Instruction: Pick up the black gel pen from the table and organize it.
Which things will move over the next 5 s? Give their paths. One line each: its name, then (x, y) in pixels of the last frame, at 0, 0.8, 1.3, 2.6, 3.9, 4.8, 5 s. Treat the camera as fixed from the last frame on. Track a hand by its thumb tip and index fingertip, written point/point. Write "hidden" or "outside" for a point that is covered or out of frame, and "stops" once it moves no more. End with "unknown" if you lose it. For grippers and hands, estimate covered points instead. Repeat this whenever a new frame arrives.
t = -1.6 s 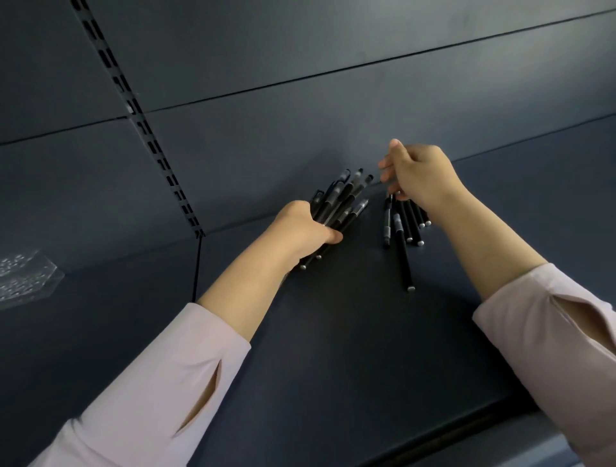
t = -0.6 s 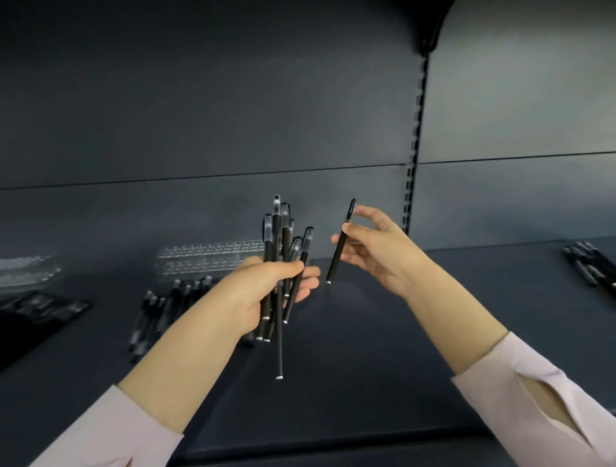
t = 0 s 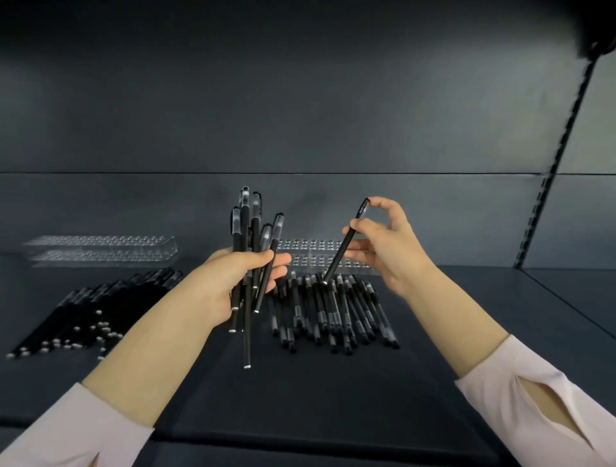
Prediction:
bunch of black gel pens: (250, 260) (112, 241) (106, 242) (113, 258) (111, 242) (114, 257) (118, 261)
black gel pen: (346, 242) (191, 240) (153, 273) hidden hidden hidden hidden
black gel pen: hidden hidden (123, 237) (162, 253) hidden hidden hidden
black gel pen: hidden hidden hidden hidden (131, 261) (173, 304) hidden
pair of black gel pens: hidden hidden hidden hidden (123, 226) (125, 244) (136, 250)
left hand: (274, 256)/(279, 256) (133, 235)/(145, 237) (119, 229)/(130, 230) (123, 242)/(137, 243) (128, 236)/(134, 241) (128, 246)/(141, 247) (132, 253)/(147, 255)
right hand: (351, 222)/(364, 202) (192, 221)/(212, 203) (153, 250)/(158, 227) (172, 233)/(176, 211) (129, 234)/(137, 238) (176, 264)/(186, 265) (165, 235)/(169, 240)

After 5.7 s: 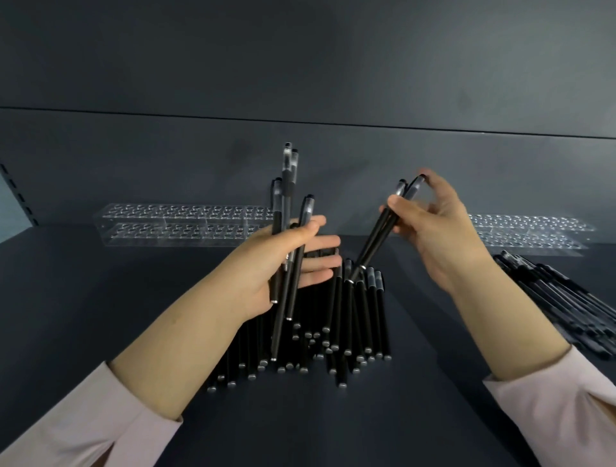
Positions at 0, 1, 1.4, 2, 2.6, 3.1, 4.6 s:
bunch of black gel pens: (287, 246) (296, 244) (305, 255) (304, 248) (286, 226) (296, 232) (301, 256)
pair of black gel pens: (382, 229) (349, 297) hidden hidden hidden hidden hidden
pair of black gel pens: hidden (320, 239) (334, 247) (324, 270) (339, 287) (332, 290) hidden
clear-barreled gel pen: hidden hidden hidden hidden hidden (303, 219) (336, 233)
left hand: (321, 224)/(330, 220) (327, 231)/(332, 234) (335, 243)/(347, 249) (331, 240)/(342, 244) (303, 215)/(318, 218) (315, 220)/(334, 226) (328, 236)/(336, 252)
right hand: (390, 196)/(413, 171) (351, 240)/(349, 250) (353, 214)/(343, 215) (339, 229)/(336, 236) (341, 234)/(343, 230) (350, 211)/(340, 217) (348, 217)/(344, 221)

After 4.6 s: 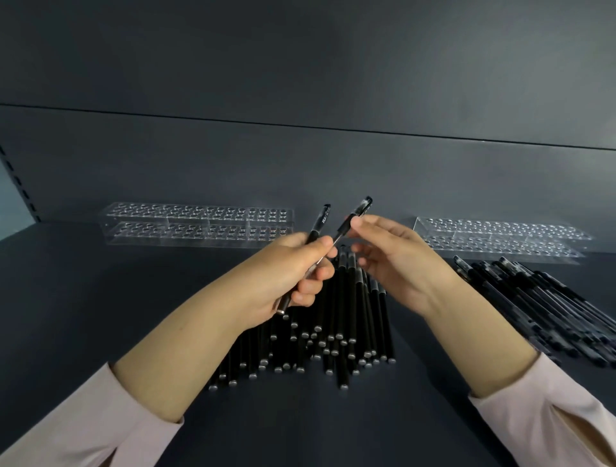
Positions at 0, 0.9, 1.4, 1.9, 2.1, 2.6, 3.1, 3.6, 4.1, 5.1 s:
clear-barreled gel pen: (339, 236) (375, 244) (487, 265) hidden hidden hidden hidden hidden hidden hidden
left hand: (331, 239)/(338, 254) (292, 271)/(280, 260) (380, 293)/(365, 267) (490, 285)/(466, 263) outside outside outside outside outside outside
right hand: (351, 221)/(347, 225) (375, 217)/(374, 223) (469, 251)/(474, 248) (591, 273)/(589, 265) outside outside outside outside outside outside

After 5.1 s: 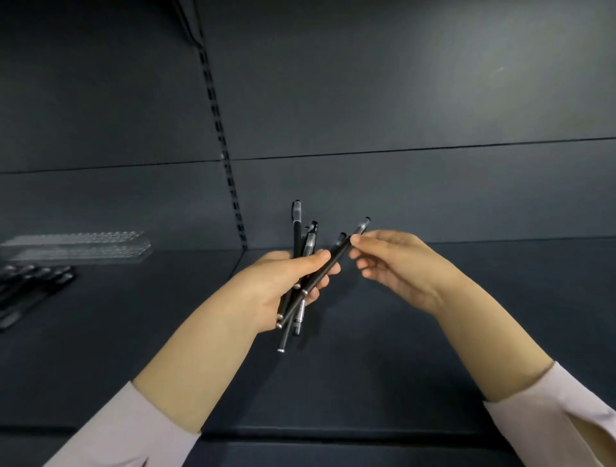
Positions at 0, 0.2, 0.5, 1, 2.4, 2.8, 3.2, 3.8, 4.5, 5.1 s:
small bunch of black gel pens: (300, 277) (165, 299) outside outside outside outside outside outside outside outside
black gel pen: (335, 257) (213, 266) (58, 285) outside hidden hidden hidden hidden hidden hidden
left hand: (331, 257)/(336, 269) (186, 278)/(200, 287) outside outside outside outside outside outside outside outside
right hand: (351, 238)/(348, 245) (228, 244)/(228, 250) (62, 270)/(71, 263) outside outside outside outside outside outside (15, 276)/(27, 262)

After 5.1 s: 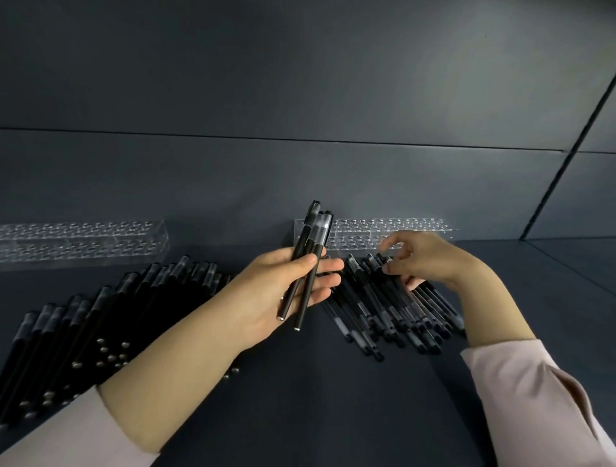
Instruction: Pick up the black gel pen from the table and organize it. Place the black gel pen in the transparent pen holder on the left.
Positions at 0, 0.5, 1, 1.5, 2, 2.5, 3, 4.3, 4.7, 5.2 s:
small bunch of black gel pens: (306, 265) (200, 241) (96, 246) (124, 260) (127, 245) hidden hidden hidden hidden hidden
handful of black gel pens: hidden hidden hidden hidden hidden hidden (0, 371) outside outside outside
black gel pen: (313, 272) (220, 252) (228, 297) hidden hidden hidden hidden hidden hidden hidden
black gel pen: hidden hidden hidden (124, 260) (197, 256) (220, 307) hidden hidden hidden hidden
left hand: (315, 258)/(329, 253) (214, 238)/(224, 231) (103, 232)/(125, 244) (128, 246)/(152, 266) (127, 239)/(150, 292) (159, 285)/(111, 337) (34, 291)/(2, 281) (19, 346)/outside (7, 335)/outside outside
right hand: (382, 269)/(377, 253) (230, 212)/(231, 220) (216, 262)/(219, 259) (202, 244)/(210, 249) (168, 217)/(176, 213) (203, 274)/(223, 256) (162, 259)/(167, 253) (34, 279)/(26, 289) (20, 282)/outside outside

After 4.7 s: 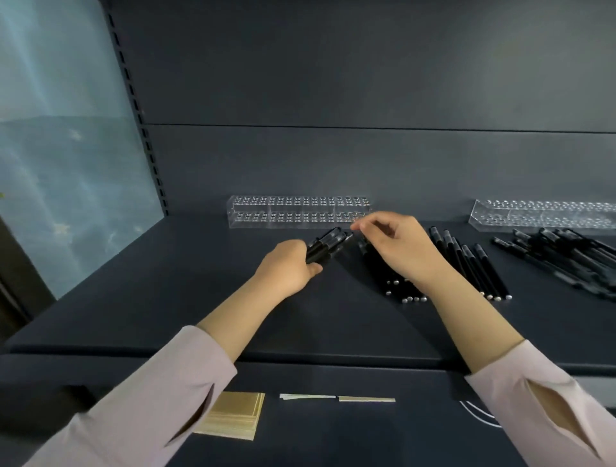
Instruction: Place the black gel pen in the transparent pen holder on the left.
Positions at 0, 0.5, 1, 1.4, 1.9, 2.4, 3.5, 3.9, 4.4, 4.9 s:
handful of black gel pens: (316, 252) (271, 220) (188, 186) (196, 189) (202, 196) (202, 191) (209, 198) stops
black gel pen: hidden (292, 223) (258, 154) (241, 166) (236, 179) stops
black gel pen: hidden hidden hidden hidden hidden (218, 187) (244, 165) (243, 174) stops
black gel pen: hidden hidden hidden hidden hidden hidden (222, 191) (220, 187) (224, 185) (258, 166)
left hand: (321, 263)/(306, 264) (289, 220)/(293, 225) (210, 179)/(209, 183) (209, 189)/(213, 189) (215, 195)/(222, 194) (216, 190)/(223, 191) (218, 198)/(227, 195) (216, 193)/(222, 192) (218, 192)/(225, 192) (223, 192)/(231, 193)
right hand: (361, 221)/(349, 228) (302, 204)/(308, 201) (267, 138)/(279, 120) (241, 151)/(248, 137) (238, 174)/(235, 145) (248, 178)/(248, 164) (244, 151)/(251, 136) (241, 167)/(245, 142) (240, 169)/(243, 150) (269, 159)/(278, 137)

